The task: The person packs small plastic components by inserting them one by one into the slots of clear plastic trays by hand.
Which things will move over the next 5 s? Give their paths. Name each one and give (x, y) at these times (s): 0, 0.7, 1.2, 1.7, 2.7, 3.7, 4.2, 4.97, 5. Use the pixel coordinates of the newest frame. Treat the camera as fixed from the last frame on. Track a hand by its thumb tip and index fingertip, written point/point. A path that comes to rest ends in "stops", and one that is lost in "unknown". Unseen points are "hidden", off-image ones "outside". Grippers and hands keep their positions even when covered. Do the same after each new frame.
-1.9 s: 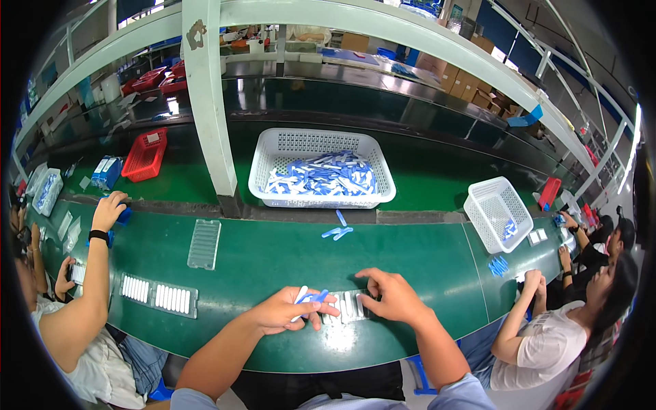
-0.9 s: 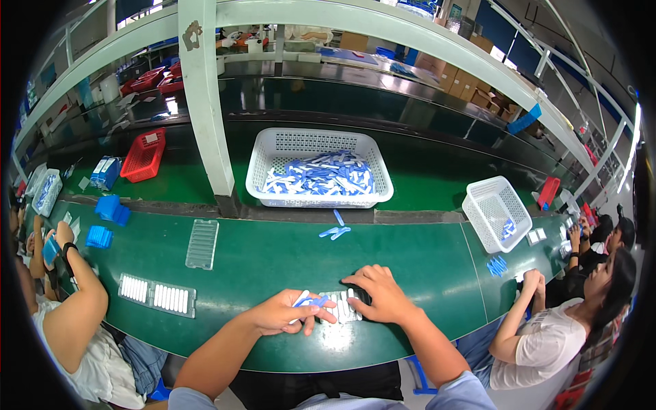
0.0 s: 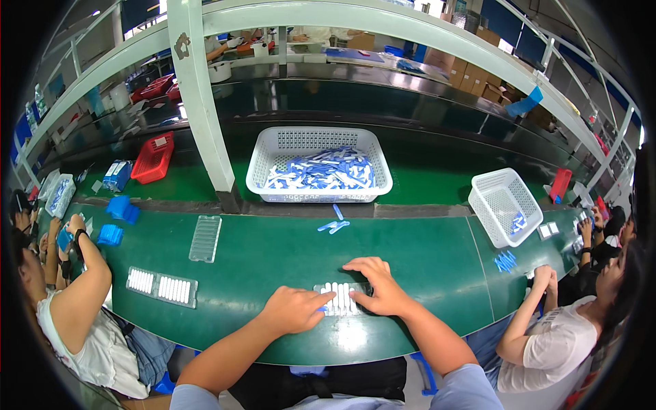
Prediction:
bunch of blue and white plastic pieces: (321, 309) (308, 310) (316, 295) (298, 285) (314, 296) (301, 287) (310, 293) (319, 307) (317, 307)
blue and white plastic piece: hidden hidden hidden (359, 271) (348, 272) (356, 288) (360, 296) (370, 275) (369, 275)
left hand: (320, 312)/(334, 296) (317, 308)/(327, 296) (325, 299)/(340, 289) (309, 282)/(321, 275) (324, 305)/(338, 298) (311, 295)/(322, 284) (321, 299)/(333, 293) (335, 322)/(328, 289) (335, 321)/(327, 288)
right hand: (355, 296)/(347, 269) (362, 305)/(351, 297) (350, 295)/(344, 277) (370, 272)/(370, 273) (356, 293)/(355, 281) (374, 294)/(375, 293) (363, 305)/(362, 298) (380, 275)/(384, 277) (378, 276)/(383, 278)

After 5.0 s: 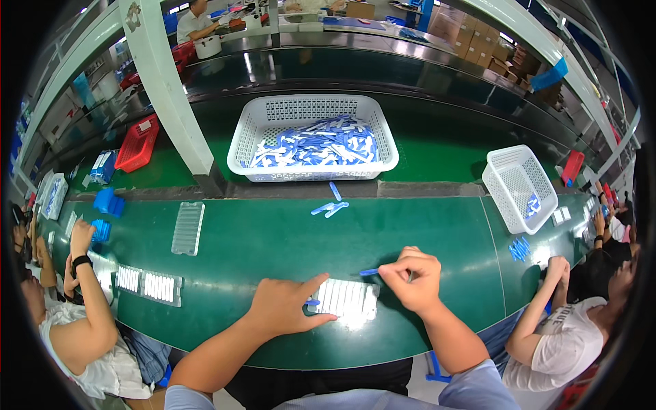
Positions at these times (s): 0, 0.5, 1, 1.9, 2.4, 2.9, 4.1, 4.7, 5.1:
clear slotted plastic tray: (345, 298) (332, 291) (322, 281) (203, 295) (159, 288) stops
clear slotted plastic tray: (188, 228) (188, 228) (188, 228) (188, 228) (191, 226) (306, 281) (326, 285) stops
bunch of blue and white plastic pieces: (312, 303) (298, 291) (292, 281) (251, 390) (249, 379) (252, 385) (292, 285) (286, 286) (285, 281)
blue and white plastic piece: (369, 272) (353, 286) (345, 281) (215, 299) (169, 290) stops
blue and white plastic piece: hidden hidden hidden hidden hidden hidden (310, 284) (331, 260) (327, 283)
left hand: (332, 319)/(322, 281) (325, 311)/(307, 275) (322, 302)/(301, 265) (281, 394)/(256, 374) (270, 378)/(250, 364) (269, 390)/(276, 371) (305, 292)/(318, 273) (310, 301)/(304, 269) (317, 302)/(302, 265)
right hand: (381, 270)/(386, 272) (352, 312)/(354, 299) (354, 297)/(349, 266) (228, 313)/(212, 275) (189, 258)/(185, 236) (322, 306)/(330, 308) (329, 278)/(326, 271) (346, 268)/(346, 256) (336, 283)/(339, 278)

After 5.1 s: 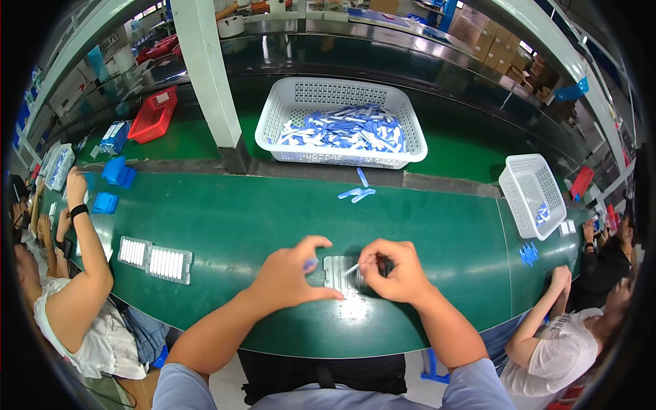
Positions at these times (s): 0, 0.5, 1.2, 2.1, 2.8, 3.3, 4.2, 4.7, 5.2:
bunch of blue and white plastic pieces: (310, 264) (299, 243) (319, 269) (309, 247) (322, 262) (316, 259) (295, 233) (296, 237) (303, 255)
blue and white plastic piece: (353, 269) (337, 278) hidden (335, 276) stops
blue and white plastic piece: hidden hidden (338, 268) (364, 266) hidden hidden (338, 273) stops
blue and white plastic piece: hidden hidden hidden hidden hidden (345, 245) (355, 240) (366, 231) (377, 222)
left hand: (341, 288)/(328, 248) (313, 250)/(324, 233) (339, 277)/(348, 274) (319, 252)/(329, 233) (330, 269)/(340, 249) (328, 263)/(337, 248) (307, 236)/(312, 225) (310, 238)/(315, 229) (317, 256)/(327, 252)
right hand: (362, 269)/(366, 264) (343, 267)/(344, 248) (351, 265)/(351, 261) (367, 264)/(370, 263) (351, 268)/(355, 250) (349, 268)/(355, 267) (357, 253)/(359, 232) (375, 241)/(382, 232) (387, 232)/(387, 231)

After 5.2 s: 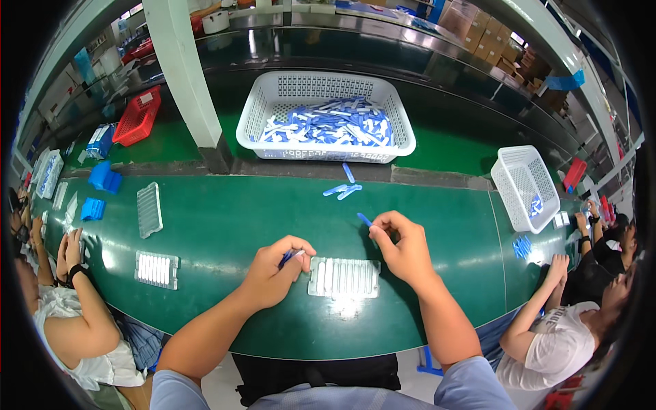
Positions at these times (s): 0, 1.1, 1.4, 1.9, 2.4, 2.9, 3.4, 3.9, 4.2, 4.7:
bunch of blue and white plastic pieces: (289, 257) hidden hidden (309, 297) (293, 259) (283, 252) (300, 276) (281, 253) (286, 255) (299, 270)
blue and white plastic piece: (365, 220) (328, 282) (329, 280) (331, 271) (331, 272) (331, 274) hidden hidden hidden hidden
blue and white plastic piece: hidden hidden hidden hidden (337, 280) (343, 277) (329, 260) (332, 267) stops
left hand: (303, 258)/(313, 253) (330, 307)/(327, 272) (330, 302)/(325, 274) (330, 294)/(330, 273) (310, 269)/(324, 244) (302, 260)/(311, 253) (316, 278)/(319, 271) (292, 255)/(312, 235) (299, 266)/(317, 239) (317, 285)/(334, 258)
right hand: (375, 231)/(375, 229) (342, 298)/(344, 288) (345, 299)/(342, 284) (343, 286)/(339, 276) (348, 286)/(345, 274) (350, 286)/(350, 280) (351, 269)/(345, 265) (329, 300)/(327, 280) (334, 301)/(333, 281) (342, 277)/(343, 269)

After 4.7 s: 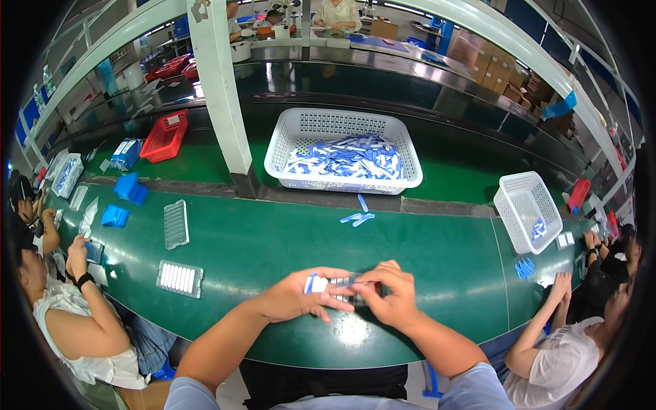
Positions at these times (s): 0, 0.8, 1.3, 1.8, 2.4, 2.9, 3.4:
bunch of blue and white plastic pieces: (316, 284) (303, 270) (305, 271) (305, 271) (313, 280) (311, 274) (330, 293)
blue and white plastic piece: (348, 283) (362, 276) (377, 277) (345, 287) (349, 289) (351, 290) hidden
blue and white plastic piece: hidden (328, 268) (330, 268) (330, 270) (340, 282) (364, 284) hidden
left hand: (332, 297)/(348, 276) (318, 269)/(331, 266) (320, 269)/(331, 266) (321, 274)/(333, 269) (330, 281)/(340, 273) (320, 274)/(334, 258) (342, 302)/(351, 276)
right hand: (354, 290)/(356, 283) (368, 283)/(370, 276) (383, 276)/(380, 271) (354, 293)/(354, 262) (348, 288)/(350, 275) (363, 288)/(361, 273) (345, 297)/(344, 292)

